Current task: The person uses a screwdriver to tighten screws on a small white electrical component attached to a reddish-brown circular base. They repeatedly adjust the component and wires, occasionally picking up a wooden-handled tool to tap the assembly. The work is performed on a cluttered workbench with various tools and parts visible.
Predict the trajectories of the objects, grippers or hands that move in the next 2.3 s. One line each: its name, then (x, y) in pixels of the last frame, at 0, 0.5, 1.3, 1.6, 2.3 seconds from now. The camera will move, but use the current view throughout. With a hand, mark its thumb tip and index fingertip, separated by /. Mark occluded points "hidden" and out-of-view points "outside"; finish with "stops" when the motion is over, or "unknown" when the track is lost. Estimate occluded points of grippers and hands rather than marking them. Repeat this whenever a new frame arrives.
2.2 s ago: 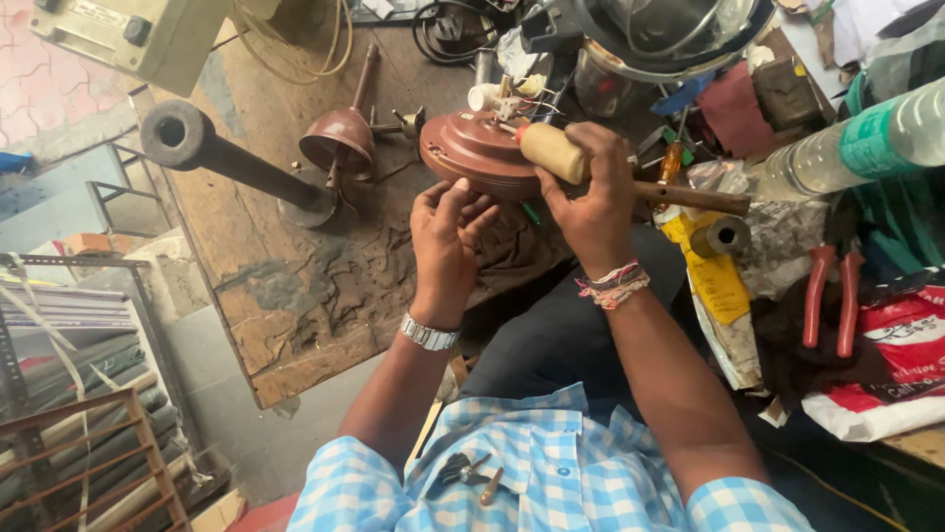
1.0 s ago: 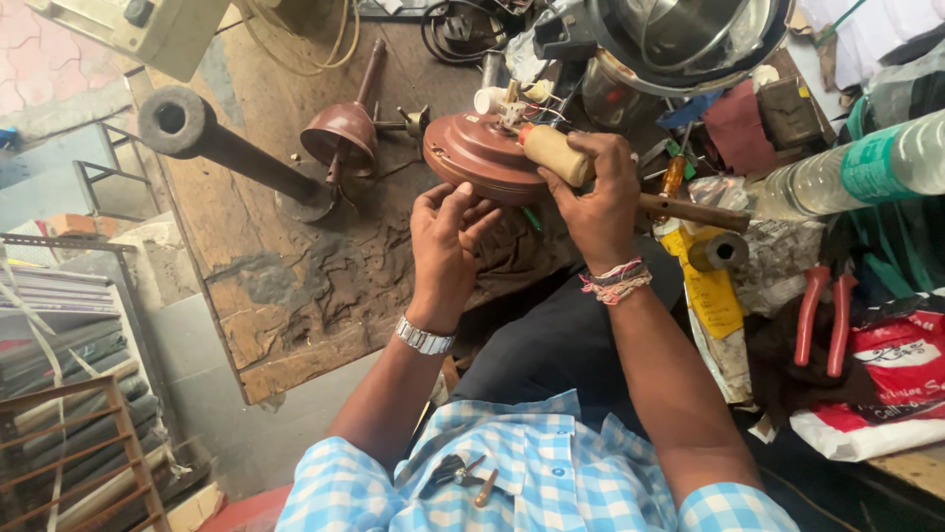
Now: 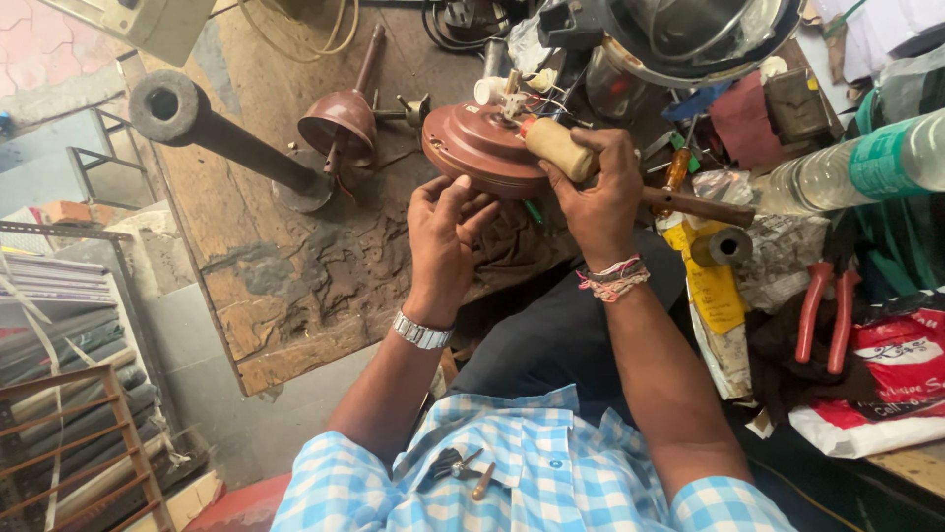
reddish-brown fan motor with white capacitor: (483, 146) (489, 152) (495, 166) (500, 168) (491, 178)
small oil squeeze bottle with red cap: (557, 148) (629, 167) (804, 98) (788, 99) (781, 98)
left hand: (458, 180)/(455, 173) (446, 193)/(446, 183) (465, 209)/(429, 175) (462, 209)/(430, 172) (504, 175)/(487, 92)
right hand: (541, 162)/(579, 136) (631, 189)/(656, 165) (771, 117)/(823, 86) (775, 111)/(828, 72) (571, 183)/(581, 163)

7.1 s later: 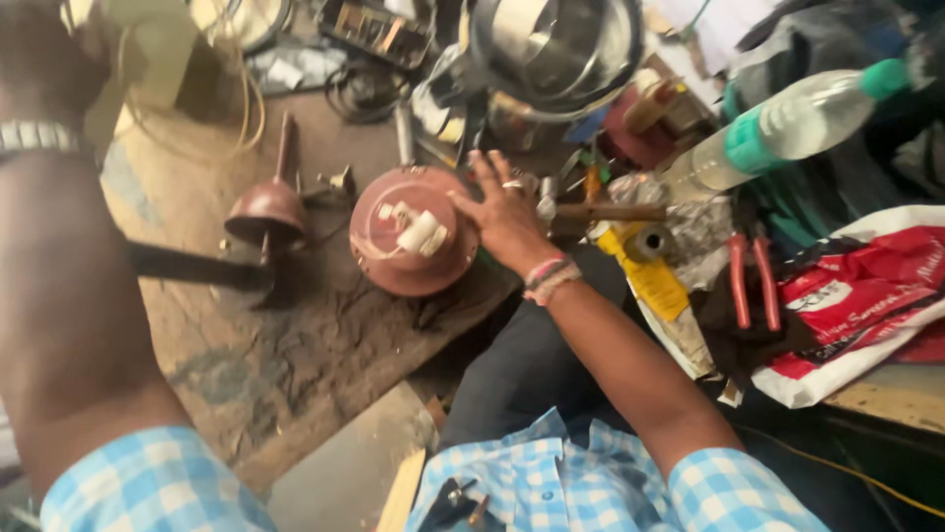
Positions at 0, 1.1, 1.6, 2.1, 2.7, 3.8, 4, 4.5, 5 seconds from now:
beige vented appliance box with cord: (125, 59) outside (68, 60) (88, 5) (97, 18) (79, 23) (79, 25) (78, 19) (75, 17)
left hand: (71, 41)/(64, 23) (85, 30)/(91, 27) (15, 10)/outside (47, 13)/outside outside (124, 109)/(28, 18) (105, 97)/(24, 15) (99, 97)/(13, 40) (102, 105)/(66, 79)
right hand: (480, 213)/(449, 194) (479, 173)/(478, 163) (477, 172)/(477, 164) (481, 168)/(483, 156) stops

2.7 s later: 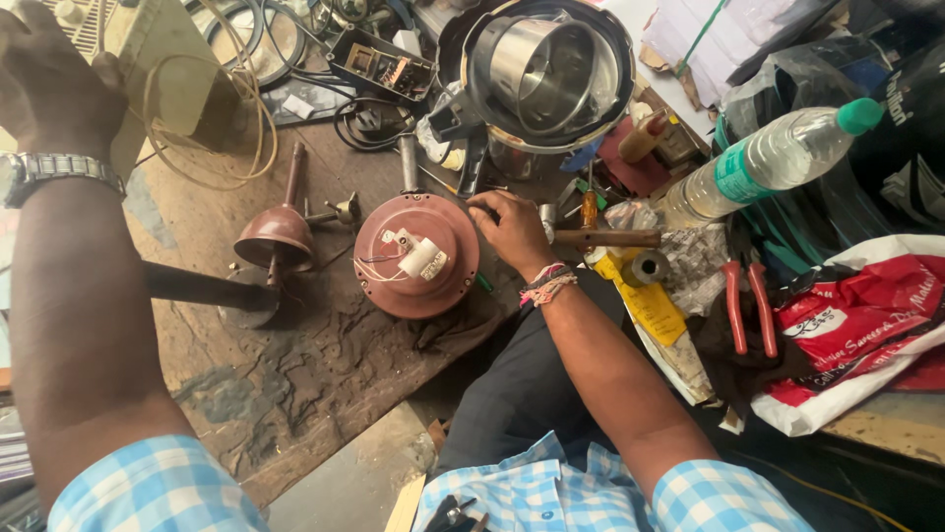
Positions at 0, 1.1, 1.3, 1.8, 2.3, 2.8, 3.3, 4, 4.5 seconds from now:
beige vented appliance box with cord: (118, 81) (98, 85) (98, 87) (97, 81) (95, 79) (95, 84) (91, 80) (98, 93) (95, 84)
left hand: (105, 63)/(33, 28) (135, 160)/(51, 81) (117, 150)/(48, 78) (111, 150)/(34, 100) (113, 157)/(81, 134) (120, 141)/(61, 124) (122, 154)/(29, 128) (183, 155)/(88, 68) (87, 105)/(37, 80)

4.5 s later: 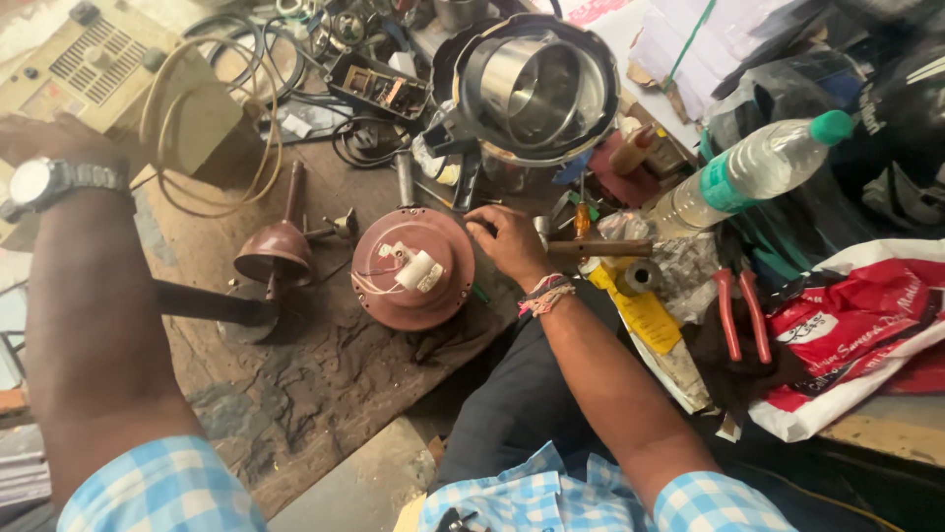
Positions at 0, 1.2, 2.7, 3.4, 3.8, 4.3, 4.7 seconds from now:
beige vented appliance box with cord: (111, 112) (123, 110) stops
left hand: (103, 132)/(57, 110) (131, 146)/(82, 102) (142, 135)/(79, 100) (147, 153)/(79, 100) (152, 148)/(83, 110) (149, 151)/(84, 108) (141, 138)/(80, 105)
right hand: (468, 226)/(469, 217) (469, 227)/(470, 219) (414, 294)/(411, 240) (473, 232)/(464, 233) (484, 251)/(464, 250) (486, 243)/(472, 242) (457, 236)/(455, 211)

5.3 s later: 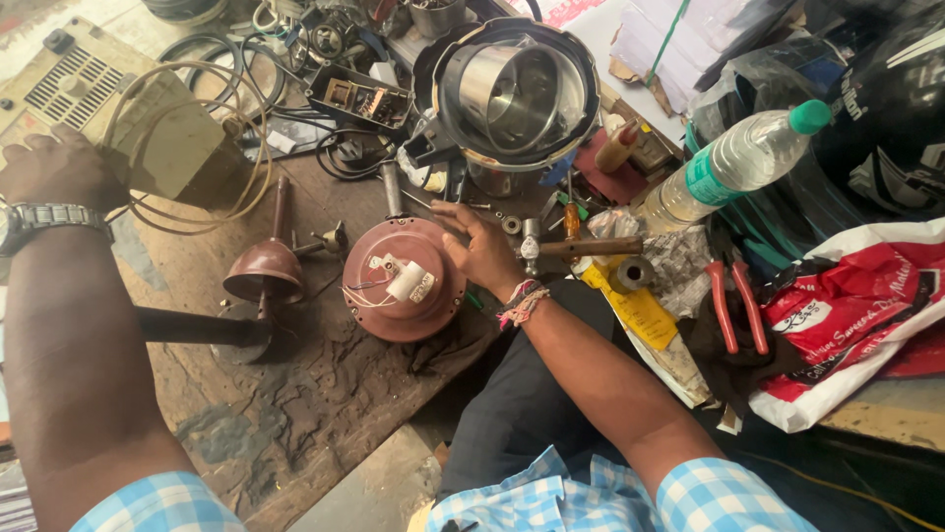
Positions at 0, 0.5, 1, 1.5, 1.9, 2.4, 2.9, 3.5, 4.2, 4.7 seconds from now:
left hand: (128, 173)/(51, 132) (122, 159)/(53, 130) (122, 164)/(57, 133) (120, 162)/(52, 126) (124, 174)/(50, 125) (122, 165)/(48, 127) (119, 175)/(45, 129) (125, 188)/(47, 127) (120, 177)/(58, 136) (135, 196)/(58, 138)
right hand: (448, 236)/(436, 206) (456, 233)/(438, 204) (456, 229)/(436, 219) (453, 237)/(442, 232) (446, 240)/(439, 233) (446, 240)/(438, 230) (449, 237)/(439, 228) (450, 236)/(442, 221) (453, 234)/(444, 228) (452, 234)/(442, 229)

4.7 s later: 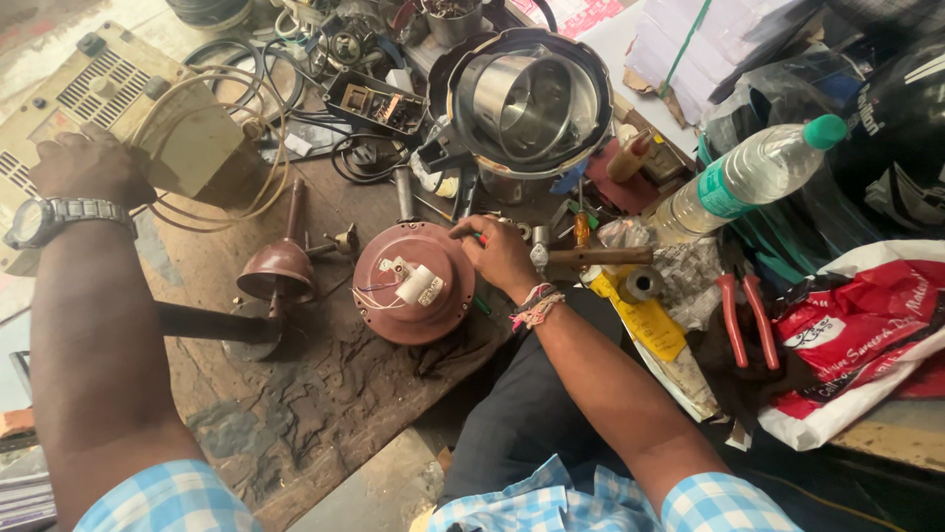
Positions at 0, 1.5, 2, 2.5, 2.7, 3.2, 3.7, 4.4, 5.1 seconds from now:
left hand: (156, 188)/(85, 128) (132, 158)/(84, 135) (127, 147)/(74, 123) (142, 150)/(80, 123) (146, 147)/(85, 125) (147, 148)/(87, 128) (139, 157)/(86, 128) stops

